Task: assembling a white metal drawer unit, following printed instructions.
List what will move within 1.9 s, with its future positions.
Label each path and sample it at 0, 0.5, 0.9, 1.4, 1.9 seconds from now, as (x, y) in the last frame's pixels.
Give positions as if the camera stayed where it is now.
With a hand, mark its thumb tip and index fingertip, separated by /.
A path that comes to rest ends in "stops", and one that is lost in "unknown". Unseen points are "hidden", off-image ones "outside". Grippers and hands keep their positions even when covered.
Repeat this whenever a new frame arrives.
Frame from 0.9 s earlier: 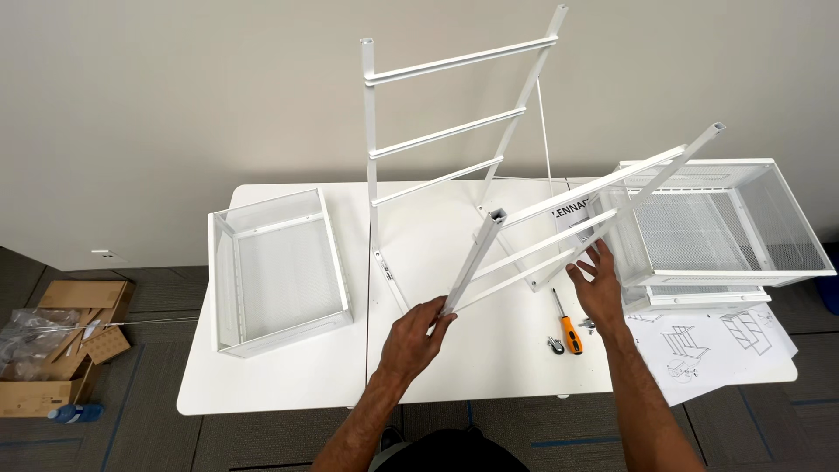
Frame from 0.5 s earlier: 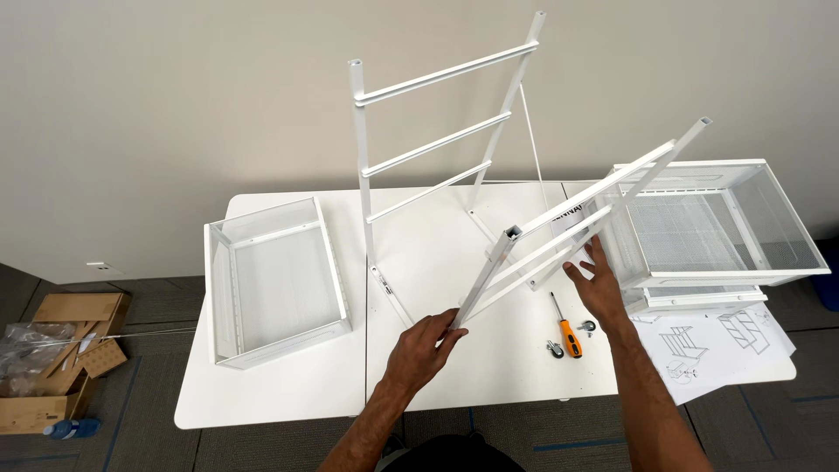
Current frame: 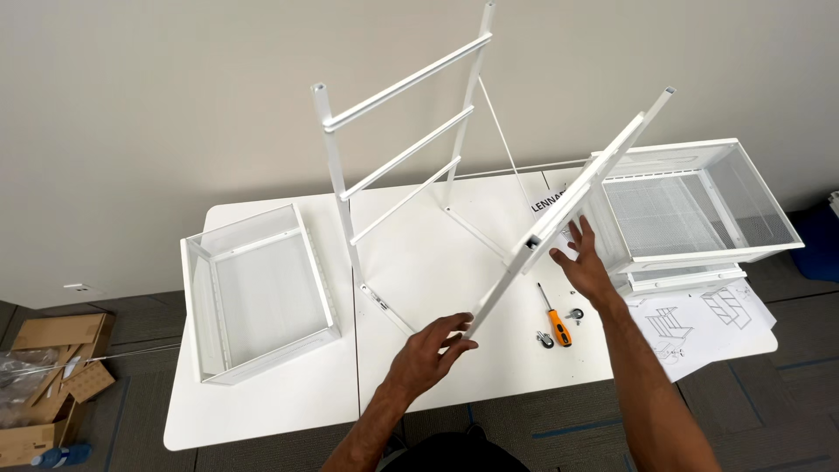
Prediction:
white metal drawer unit frame: (459, 223) (454, 225) (451, 229) (458, 220) (441, 221)
left hand: (472, 345)/(469, 318) (348, 219)/(335, 188) (344, 239)/(351, 235) (386, 284)/(380, 272) (374, 295)/(370, 283)
right hand: (554, 250)/(583, 217) (457, 367)/(461, 338) (477, 348)/(479, 341) (533, 304)/(533, 297) (525, 303)/(527, 294)

